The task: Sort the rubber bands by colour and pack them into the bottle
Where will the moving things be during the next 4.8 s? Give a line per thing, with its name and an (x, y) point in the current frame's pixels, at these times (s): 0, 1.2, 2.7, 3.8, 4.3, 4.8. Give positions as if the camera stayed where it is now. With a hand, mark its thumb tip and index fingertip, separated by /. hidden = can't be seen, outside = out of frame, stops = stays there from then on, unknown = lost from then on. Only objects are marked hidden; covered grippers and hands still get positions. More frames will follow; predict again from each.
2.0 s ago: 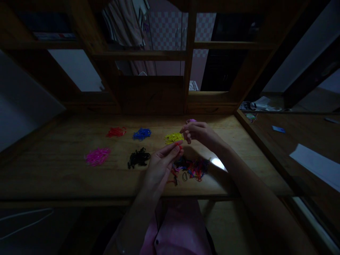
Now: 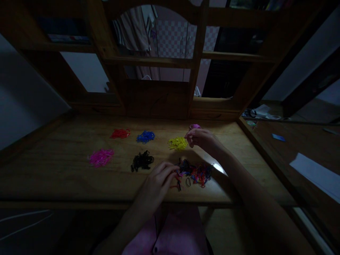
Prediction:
small bunch of black rubber bands: hidden hidden (179, 156) (164, 157) (139, 158) hidden
left hand: (174, 174)/(182, 171) (190, 169)/(194, 170) (183, 161)/(181, 158) (167, 163)/(164, 159) (138, 159)/(141, 155) (171, 168)/(180, 163)
right hand: (192, 133)/(188, 138) (193, 132)/(189, 137) (185, 158)/(183, 156) (186, 147)/(184, 155) (188, 141)/(186, 148) (192, 136)/(190, 141)

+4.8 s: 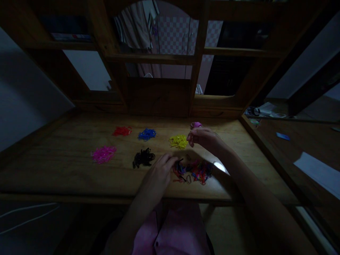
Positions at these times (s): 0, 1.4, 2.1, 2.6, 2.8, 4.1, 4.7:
black rubber band: hidden hidden (184, 159) (180, 159) (176, 158) (179, 155) (142, 157)
left hand: (172, 165)/(181, 160) (184, 169)/(184, 170) (181, 161)/(182, 156) (176, 161)/(178, 158) (173, 160)/(172, 156) (177, 159)/(177, 159) (141, 158)/(140, 159)
right hand: (193, 133)/(191, 138) (193, 133)/(190, 140) (188, 144)/(186, 147) (185, 158)/(182, 158) (186, 155)/(183, 155) (182, 154)/(180, 150) (183, 151)/(182, 150)

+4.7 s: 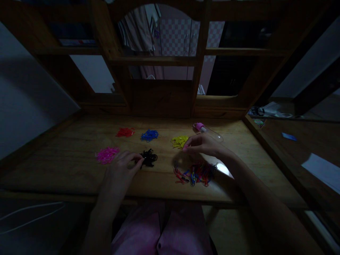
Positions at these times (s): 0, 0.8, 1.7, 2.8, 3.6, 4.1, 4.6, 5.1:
pink rubber band: hidden hidden hidden hidden hidden (198, 158) (185, 149) (184, 145)
left hand: (143, 159)/(142, 160) (172, 166)/(177, 163) (198, 163)/(197, 162) (193, 161)/(192, 162) (193, 161)/(195, 163) (197, 160)/(195, 160) (183, 147)/(184, 145) (186, 149)/(185, 145)
right hand: (185, 152)/(184, 151) (194, 159)/(190, 158) (204, 157)/(202, 158) (198, 140)/(200, 139) (196, 142)/(198, 142) (196, 141)/(197, 140) (192, 143)/(193, 141) (187, 148)/(188, 146)

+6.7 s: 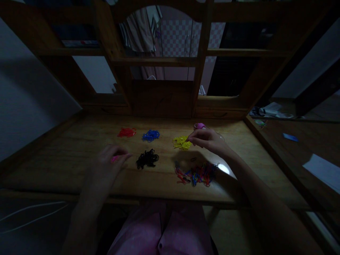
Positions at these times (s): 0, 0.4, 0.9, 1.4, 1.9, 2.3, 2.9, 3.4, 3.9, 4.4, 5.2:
red rubber band: hidden hidden hidden hidden hidden hidden hidden (205, 173) (201, 162) (188, 157) hidden
left hand: (139, 157)/(137, 157) (193, 177)/(200, 173) (202, 174)/(202, 172) (199, 166)/(200, 167) (191, 158)/(192, 159) (198, 164)/(199, 166) (208, 180)/(211, 180) (204, 171)/(208, 173) (205, 166)/(205, 158) (188, 160)/(190, 158) unknown

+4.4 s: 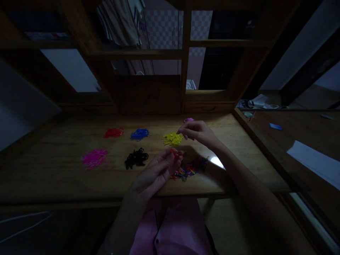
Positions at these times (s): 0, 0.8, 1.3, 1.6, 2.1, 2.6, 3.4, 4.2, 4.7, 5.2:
red rubber band: hidden hidden hidden hidden hidden hidden (176, 154) (175, 158) (175, 159) (116, 131)
right hand: (181, 130)/(179, 134) (180, 131)/(179, 135) (181, 131)/(179, 135) (181, 131)/(179, 135) (181, 131)/(180, 135) (178, 142)/(177, 143) (180, 151)/(178, 150) (181, 157)/(177, 155) (181, 157)/(177, 155) (179, 153)/(178, 150)

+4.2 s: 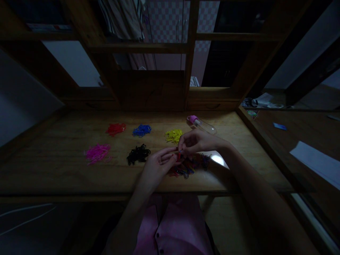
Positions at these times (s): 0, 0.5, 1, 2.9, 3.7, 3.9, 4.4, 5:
red rubber band: (178, 155) (178, 156) (119, 127) hidden hidden hidden hidden hidden
blue rubber band: hidden hidden (177, 151) (134, 130) hidden hidden hidden hidden
black rubber band: hidden hidden hidden (177, 154) (174, 151) (171, 147) hidden hidden
left hand: (180, 156)/(179, 149) (181, 156)/(180, 153) (118, 126)/(119, 126) (134, 133)/(133, 132) unknown
right hand: (184, 154)/(180, 152) (184, 154)/(180, 152) (183, 150)/(181, 147) (182, 152)/(180, 150) (179, 151)/(176, 149) (175, 147)/(173, 146) (160, 157)/(149, 145) (190, 121)/(186, 120)

